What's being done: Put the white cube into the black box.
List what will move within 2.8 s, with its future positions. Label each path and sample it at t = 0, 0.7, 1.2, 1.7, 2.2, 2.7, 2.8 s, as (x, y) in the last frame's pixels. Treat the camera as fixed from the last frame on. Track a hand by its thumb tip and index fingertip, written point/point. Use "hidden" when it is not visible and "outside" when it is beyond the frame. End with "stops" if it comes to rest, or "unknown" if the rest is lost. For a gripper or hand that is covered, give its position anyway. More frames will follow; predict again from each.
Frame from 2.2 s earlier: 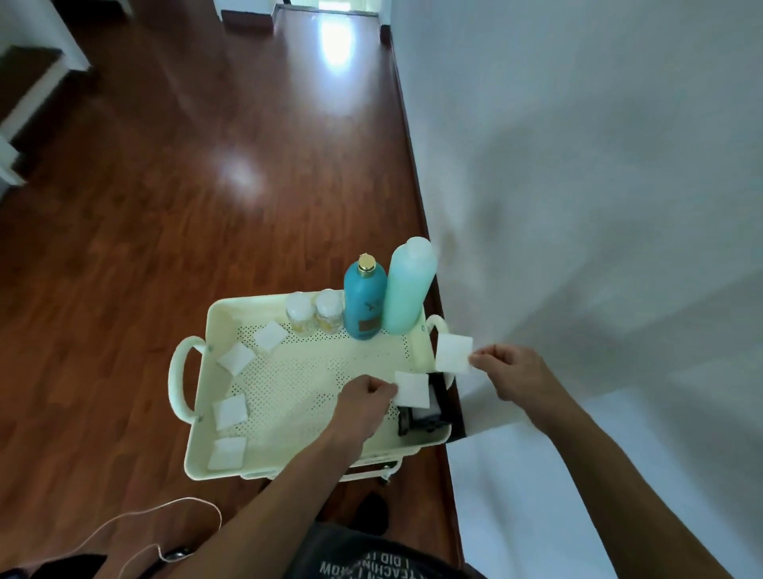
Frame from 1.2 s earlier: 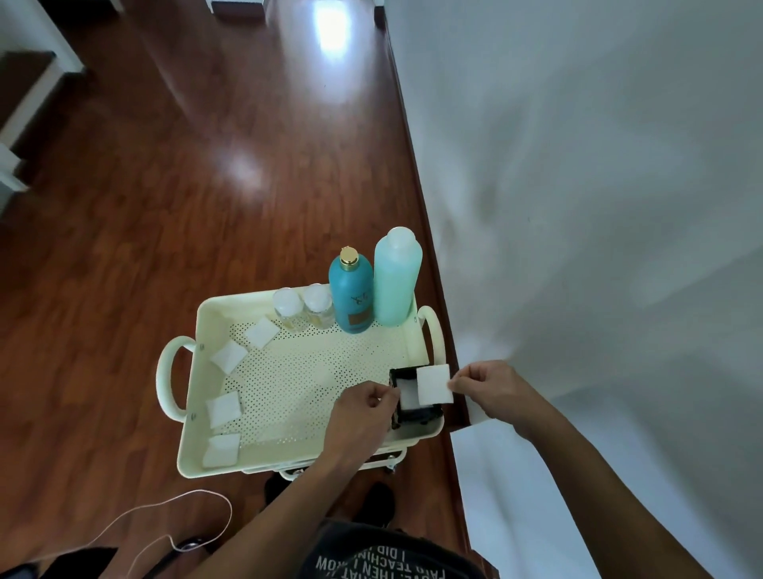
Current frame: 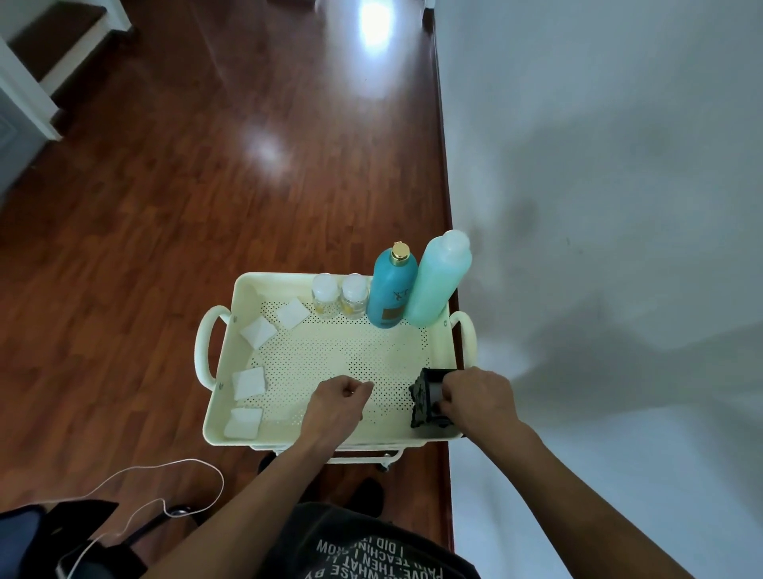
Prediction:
white square pad: (243, 423) hidden hidden hidden hidden (280, 399) (294, 392)
white square pad: (249, 383) (249, 383) (249, 383) (247, 381) (251, 381) (316, 347) (333, 347)
left hand: (370, 381)/(367, 399) (297, 393)/(283, 408) (239, 414)/(247, 404) (235, 409)/(248, 410) (225, 418)/(239, 409) (271, 380)/(270, 384) (286, 375)/(282, 380)
right hand: (442, 395)/(451, 395) (351, 372)/(362, 371) (303, 379)/(310, 383) (262, 375)/(273, 379) (261, 376)/(266, 379) (324, 339)/(330, 343) (341, 339)/(347, 342)

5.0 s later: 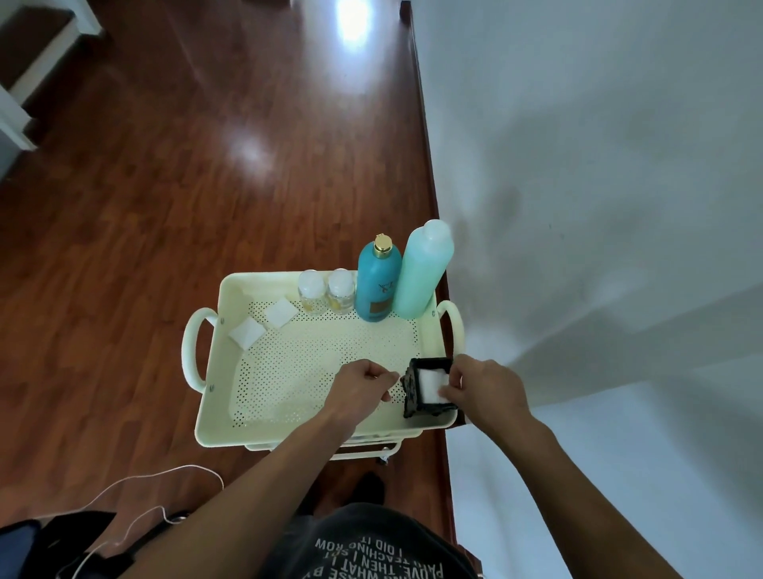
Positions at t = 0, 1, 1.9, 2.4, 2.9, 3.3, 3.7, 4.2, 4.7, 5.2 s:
white square pad: (247, 333) (247, 333) (247, 333) (247, 333) (246, 331) (247, 330) (250, 336) (272, 328) (330, 311) (381, 339)
white square pad: (280, 313) (280, 313) (280, 313) (280, 313) (274, 314) (274, 313) (284, 320) (310, 322) (397, 308) (440, 362)
left hand: (394, 372)/(388, 382) (360, 361)/(355, 370) (255, 358)/(262, 366) (242, 345)/(245, 352) (242, 345)/(244, 343) (238, 346)/(246, 342) (245, 349)/(254, 351) (270, 342)/(271, 352) (320, 329)/(318, 334) (367, 353)/(365, 355)
right hand: (441, 384)/(456, 381) (409, 354)/(405, 353) (303, 336)/(306, 329) (292, 325)/(297, 309) (294, 315)/(298, 310) (295, 318)/(295, 313) (307, 326)/(306, 299) (328, 323)/(334, 323) (419, 318)/(422, 321) (459, 374)/(463, 383)

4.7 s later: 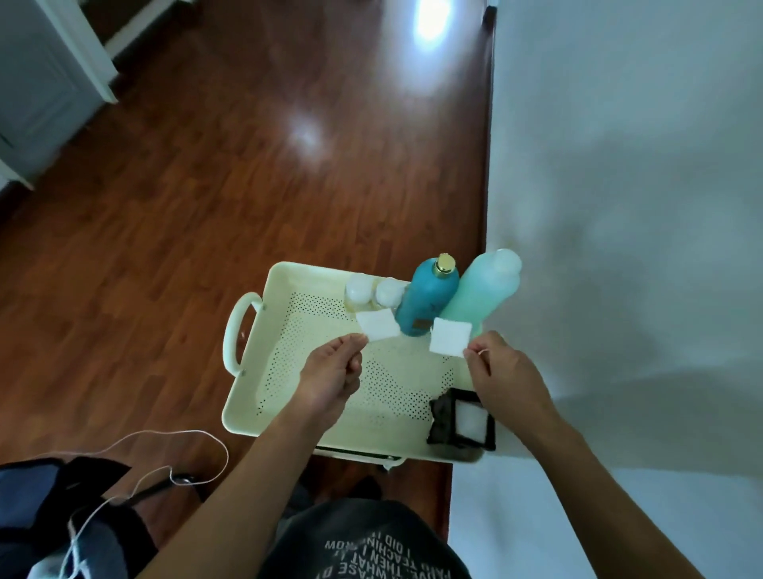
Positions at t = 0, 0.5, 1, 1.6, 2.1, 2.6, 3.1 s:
white square pad: (378, 324) (424, 362) (432, 375) (440, 385) (445, 387) (471, 411) (470, 414)
white square pad: (449, 337) (483, 401) (474, 420) (472, 419) (471, 421) (472, 434) hidden
left hand: (366, 341)/(363, 346) (409, 375)/(405, 377) (417, 388)/(414, 390) (425, 396)/(423, 398) (430, 398)/(427, 399) (455, 420)/(454, 426) (461, 427)/(451, 427)
right hand: (469, 350)/(471, 354) (500, 418)/(503, 428) (490, 431)/(495, 441) (483, 430)/(495, 430) (486, 419)/(485, 423) (512, 414)/(515, 417) (478, 425)/(481, 415)

